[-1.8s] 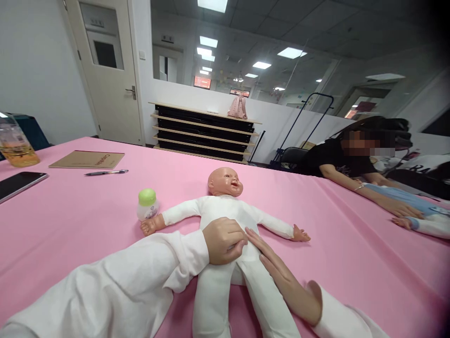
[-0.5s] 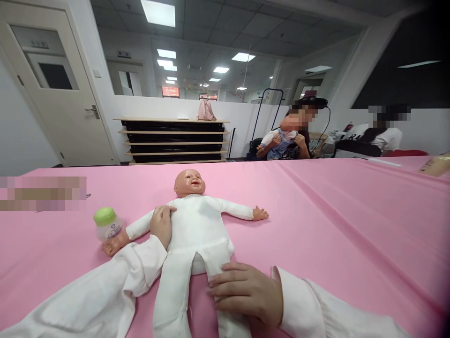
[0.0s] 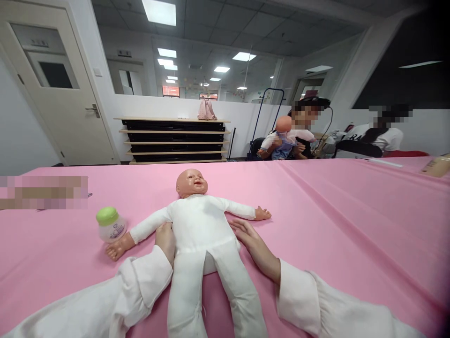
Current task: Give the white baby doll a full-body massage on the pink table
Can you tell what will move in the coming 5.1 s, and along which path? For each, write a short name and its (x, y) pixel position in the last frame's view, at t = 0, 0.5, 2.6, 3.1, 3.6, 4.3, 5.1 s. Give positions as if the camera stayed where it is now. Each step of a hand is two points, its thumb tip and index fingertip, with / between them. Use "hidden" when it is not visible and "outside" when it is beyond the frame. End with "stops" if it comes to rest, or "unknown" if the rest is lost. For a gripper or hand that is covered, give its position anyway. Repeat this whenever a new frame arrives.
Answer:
right hand: (234, 227)/(230, 221) (237, 194)/(238, 192) (226, 217)/(223, 203) (228, 195)/(231, 183) (227, 194)/(228, 183) (223, 217)/(222, 201) (229, 194)/(233, 184)

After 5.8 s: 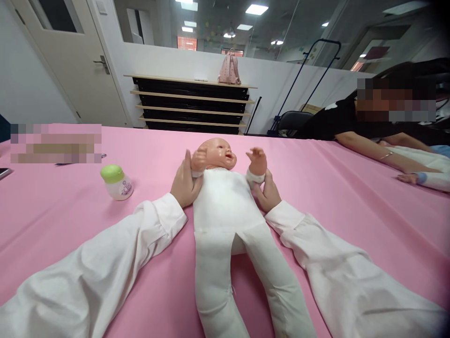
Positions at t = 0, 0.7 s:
left hand: (202, 176)/(190, 151) (210, 197)/(210, 177)
right hand: (252, 182)/(255, 164) (247, 197)/(249, 175)

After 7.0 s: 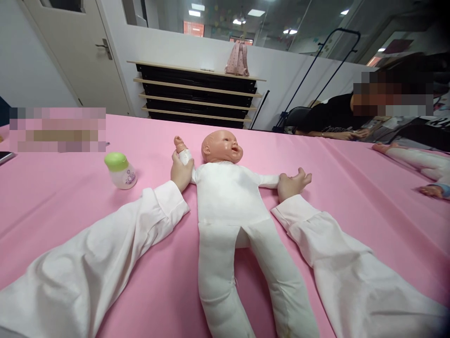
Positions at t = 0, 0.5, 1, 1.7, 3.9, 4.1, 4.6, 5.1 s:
left hand: (192, 159)/(180, 147) (191, 157)/(179, 148) (191, 159)/(179, 149) (194, 158)/(182, 148) (196, 162)/(182, 143) (204, 166)/(209, 147) (196, 162)/(187, 141) (201, 168)/(208, 147)
right hand: (282, 174)/(297, 166) outside/(249, 306) outside/(269, 295) unknown

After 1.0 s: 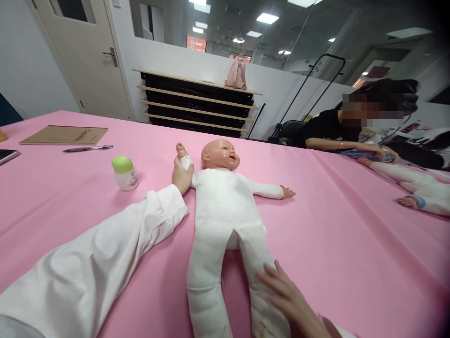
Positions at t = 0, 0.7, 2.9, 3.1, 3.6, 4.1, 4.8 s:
left hand: (192, 164)/(180, 154) (194, 164)/(183, 154) (196, 167)/(184, 149) (203, 171)/(209, 154) (196, 167)/(189, 148) (201, 173)/(208, 154) (191, 165)/(177, 149)

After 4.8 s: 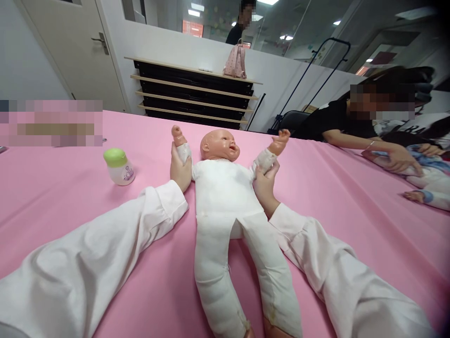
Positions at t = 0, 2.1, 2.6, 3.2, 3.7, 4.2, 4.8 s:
left hand: (189, 158)/(174, 140) (190, 160)/(182, 146) (199, 167)/(207, 147) (195, 164)/(194, 142) (192, 162)/(185, 142) (182, 161)/(169, 138) (190, 164)/(196, 159)

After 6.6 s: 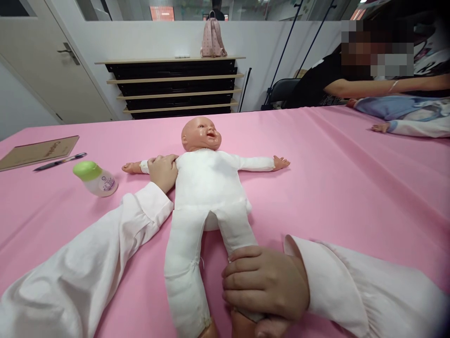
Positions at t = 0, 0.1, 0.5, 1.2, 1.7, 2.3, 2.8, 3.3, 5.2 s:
baby doll in white bodysuit: (209, 193) (209, 193) (209, 193) (209, 193) (209, 193) (208, 194) (211, 190) (214, 190) (214, 184)
left hand: (174, 160)/(180, 160) (174, 160)/(180, 160) (190, 141)/(197, 151) (209, 128)/(212, 137) (209, 133)/(213, 138) (174, 160)/(180, 160) (176, 161)/(182, 161) (191, 153)/(185, 148) (282, 148)/(285, 129)
right hand: outside/(222, 304) outside/(223, 303) outside/(224, 303) outside/(224, 304) outside/(224, 303) outside/(224, 300) (249, 198)/(242, 183) (235, 165)/(227, 167) (281, 144)/(272, 140)

